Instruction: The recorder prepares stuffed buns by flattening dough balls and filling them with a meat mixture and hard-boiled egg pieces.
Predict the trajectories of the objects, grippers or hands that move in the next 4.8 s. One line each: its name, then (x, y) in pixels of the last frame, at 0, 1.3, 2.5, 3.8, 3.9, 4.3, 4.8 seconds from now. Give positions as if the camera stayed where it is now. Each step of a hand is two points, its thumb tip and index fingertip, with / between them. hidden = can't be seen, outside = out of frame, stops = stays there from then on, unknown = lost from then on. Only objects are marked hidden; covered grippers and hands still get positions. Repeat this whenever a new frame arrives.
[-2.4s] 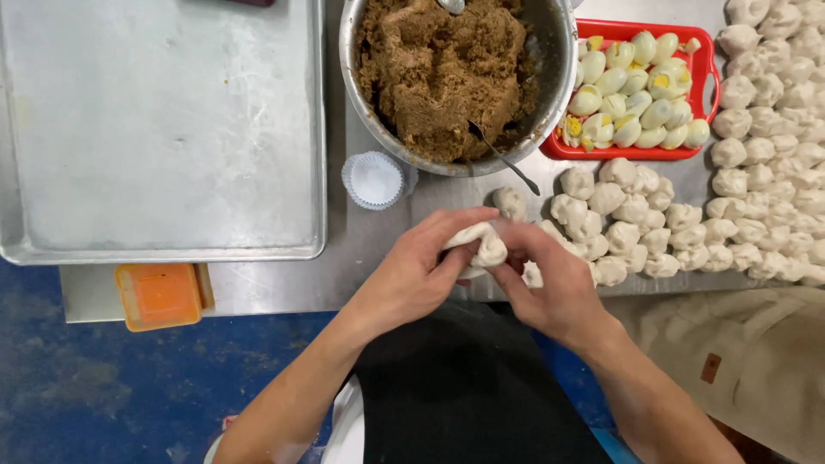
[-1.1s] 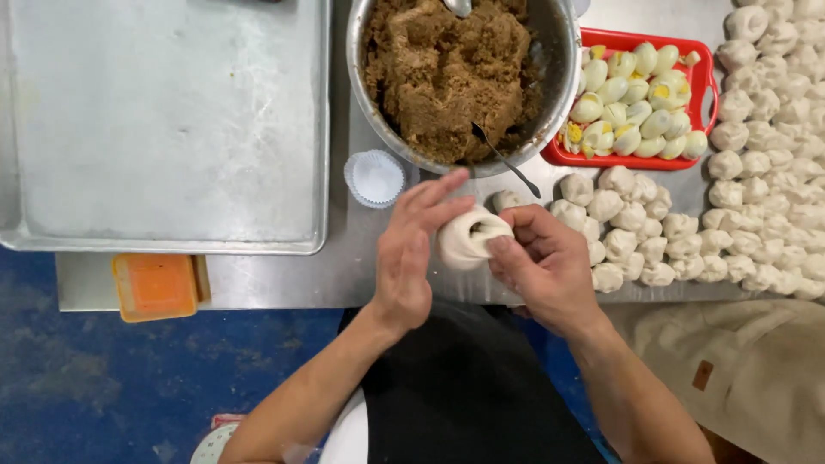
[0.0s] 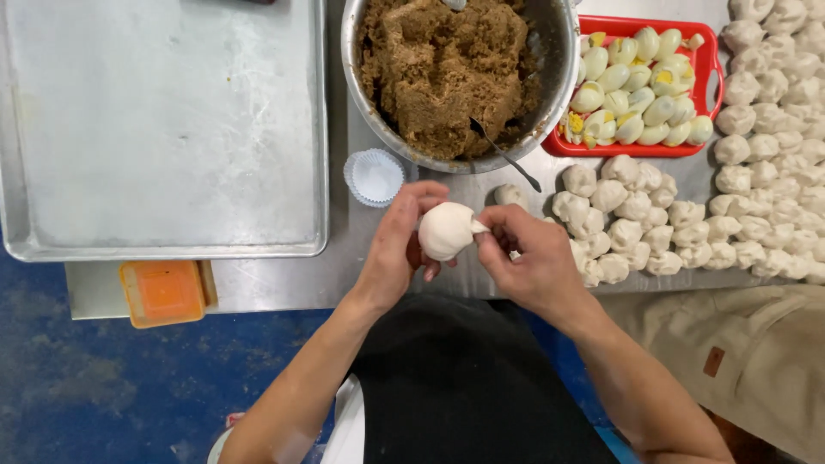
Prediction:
white stuffed bun: (447, 231) (436, 257) (451, 228) hidden hidden hidden (460, 224)
white dough piece: (511, 197) (511, 197) (511, 197) (415, 262) (416, 248) (418, 278) (408, 231)
left hand: (411, 203)/(453, 194) (414, 235)/(445, 232) (415, 221)/(432, 218) (359, 199)/(434, 121) (373, 197)/(451, 132) (381, 182)/(441, 168) (416, 243)/(430, 230)
right hand: (479, 238)/(482, 223) (453, 275)/(458, 244) (451, 244)/(458, 209) (540, 159)/(543, 103) (573, 134)/(549, 114) (584, 157)/(556, 143) (571, 145)/(536, 138)

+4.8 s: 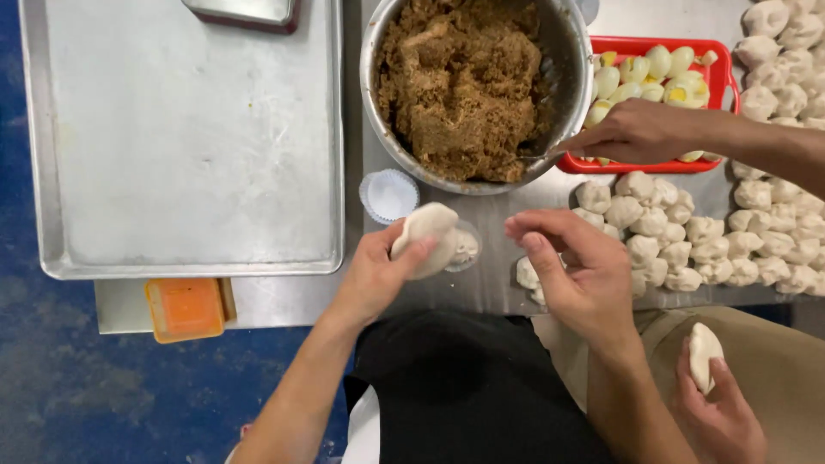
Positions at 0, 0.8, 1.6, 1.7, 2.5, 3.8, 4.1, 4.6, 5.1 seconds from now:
white dough piece: (427, 238) (463, 267) (436, 231) (439, 232) (454, 251) (447, 262) (454, 256) (418, 229) (443, 233)
left hand: (434, 250)/(447, 239) (465, 276)/(481, 272) (434, 233)/(445, 226) (436, 232)/(447, 225) (449, 250)/(459, 247) (443, 256)/(456, 252) (449, 250)/(464, 244) (406, 221)/(421, 213) (431, 222)/(447, 216)
right hand: (586, 162)/(552, 155) (523, 261)/(532, 215) (548, 283)/(553, 274) (571, 274)/(585, 270) (528, 183)/(540, 160) (559, 276)/(558, 275) (464, 268)/(464, 252) (519, 288)/(519, 275) (573, 276)/(575, 284)

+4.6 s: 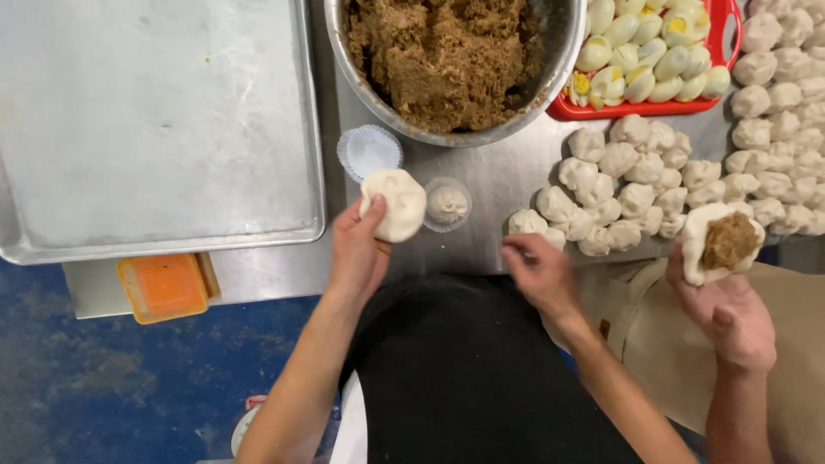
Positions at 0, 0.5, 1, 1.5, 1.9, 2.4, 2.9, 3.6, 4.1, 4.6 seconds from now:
white dough piece: (394, 205) (422, 206) (448, 224) (434, 218) (415, 189) (453, 226) (425, 205) (420, 219) (428, 189) (456, 159)
metal spoon: hidden hidden hidden (566, 74) (566, 74) (566, 74) (566, 74) (501, 119) (462, 148) (469, 163)
left hand: (380, 199)/(396, 187) (407, 196)/(424, 187) (436, 214)/(451, 206) (415, 205)/(432, 197) (399, 179)/(416, 168) (438, 213)/(457, 206) (399, 193)/(418, 185) (403, 203)/(423, 202) (411, 174)/(431, 172) (420, 149)/(448, 144)
right hand: (510, 253)/(509, 239) (566, 231)/(569, 239) (516, 225)/(512, 221) (477, 252)/(470, 232) (582, 217)/(588, 210) (538, 216)/(534, 210) (484, 249)/(476, 226) (559, 129)/(557, 122) (504, 166)/(495, 158) (508, 199)/(499, 179)

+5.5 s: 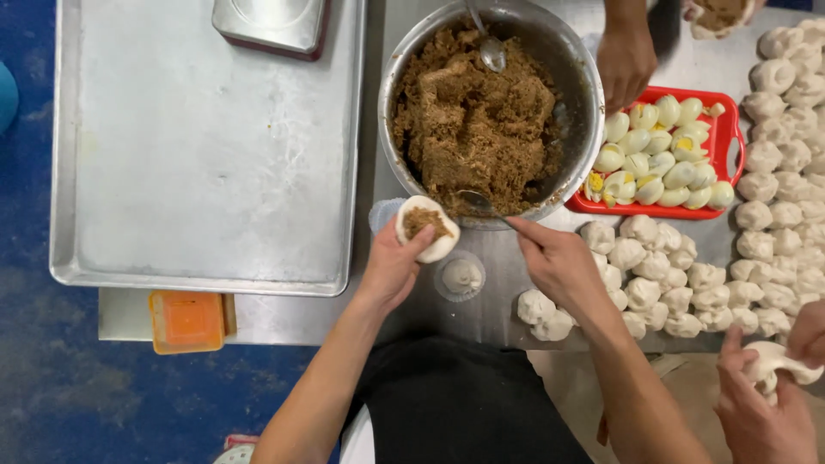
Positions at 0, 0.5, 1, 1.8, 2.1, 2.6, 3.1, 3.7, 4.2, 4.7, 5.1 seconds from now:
white dough piece: (427, 228) (444, 201) (456, 204) (444, 213) (444, 219) (410, 223) (418, 228) (496, 258) (480, 270) (468, 276) (472, 288)
metal spoon: (492, 213) (502, 217) (520, 203) (537, 196) (536, 203) stops
hard-boiled egg piece: hidden hidden hidden hidden hidden hidden hidden (517, 249) (485, 263) (469, 272) (473, 287)
left hand: (430, 226)/(431, 206) (448, 199)/(448, 181) (456, 203)/(455, 183) (440, 206)/(445, 192) (428, 207)/(442, 195) (396, 212)/(408, 202) (405, 218)/(417, 207) (481, 246)/(499, 233) (485, 267)/(491, 250) (476, 279)/(478, 255) (471, 292)/(481, 257)
right hand: (519, 237)/(505, 221) (517, 265)/(516, 230) (534, 256)/(529, 222) (556, 227)/(547, 202) (566, 183)/(559, 176) (652, 156)/(669, 159) (661, 149)/(679, 149) (523, 253)/(537, 235) (500, 282)/(502, 262) (501, 307)/(493, 287) (496, 290)/(491, 274)

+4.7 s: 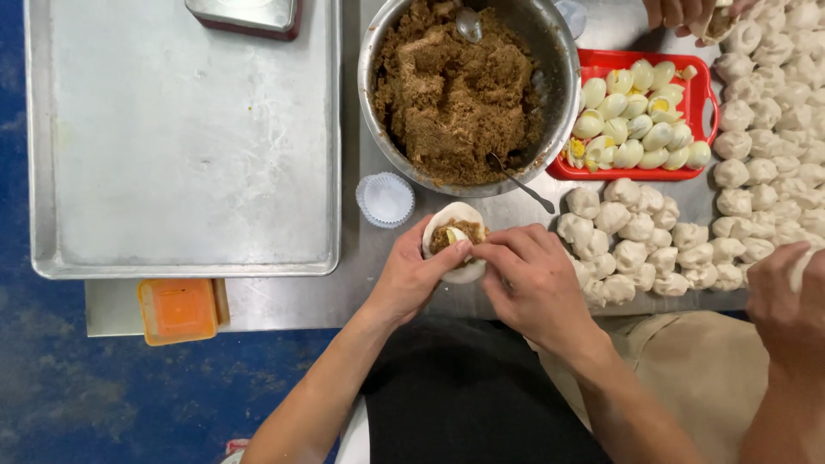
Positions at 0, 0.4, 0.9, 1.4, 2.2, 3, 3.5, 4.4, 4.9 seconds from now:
white dough piece: (456, 241) (460, 249) (447, 226) (448, 240) (460, 257) (462, 238) (462, 235) (462, 260) (449, 261)
hard-boiled egg piece: (458, 237) (461, 248) (448, 234) (452, 247) (470, 253) hidden hidden hidden hidden
left hand: (464, 244)/(467, 225) (459, 253)/(468, 224) (449, 244)/(444, 207) (454, 262)/(451, 222) (461, 258)/(470, 231) (451, 242)/(451, 207) (456, 242)/(464, 207) (439, 267)/(460, 233) (441, 261)/(455, 242)
right hand: (489, 268)/(480, 247) (482, 246)/(477, 230) (476, 257)/(483, 236) (478, 256)/(481, 236) (485, 269)/(493, 238) (479, 263)/(480, 245) (478, 255)/(484, 232) (479, 264)/(471, 258) (468, 271)/(471, 255)

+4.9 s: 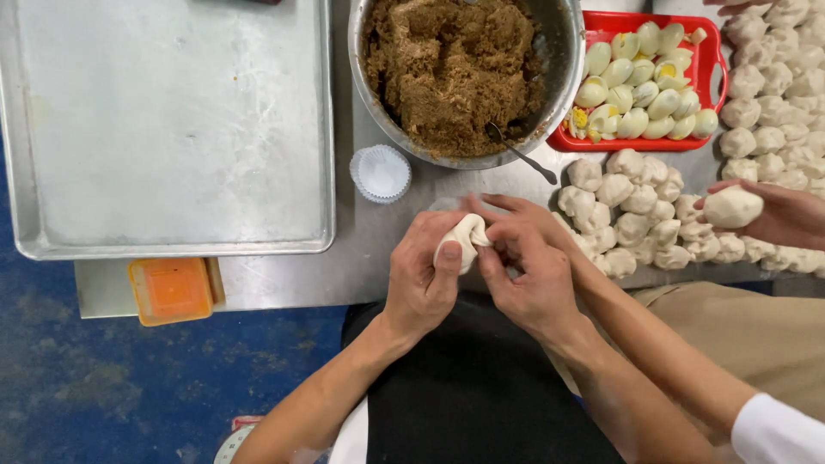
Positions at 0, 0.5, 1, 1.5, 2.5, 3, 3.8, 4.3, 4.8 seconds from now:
white dough piece: (463, 241) (462, 258) (454, 263) (448, 240) (442, 240) (445, 250) (421, 245) (425, 244) (429, 256)
left hand: (458, 243)/(471, 221) (455, 230)/(476, 237) (450, 223)/(471, 249) (419, 222)/(449, 217) (401, 205)/(445, 220) (411, 218)/(454, 221) (385, 212)/(445, 212) (386, 211)/(445, 211) (389, 226)/(430, 220)
right hand: (481, 251)/(485, 234) (478, 263)/(481, 243) (469, 268)/(471, 252) (465, 247)/(469, 228) (465, 266)/(467, 215) (441, 278)/(444, 223) (434, 266)/(437, 234) (440, 253)/(441, 241) (427, 277)/(427, 229)

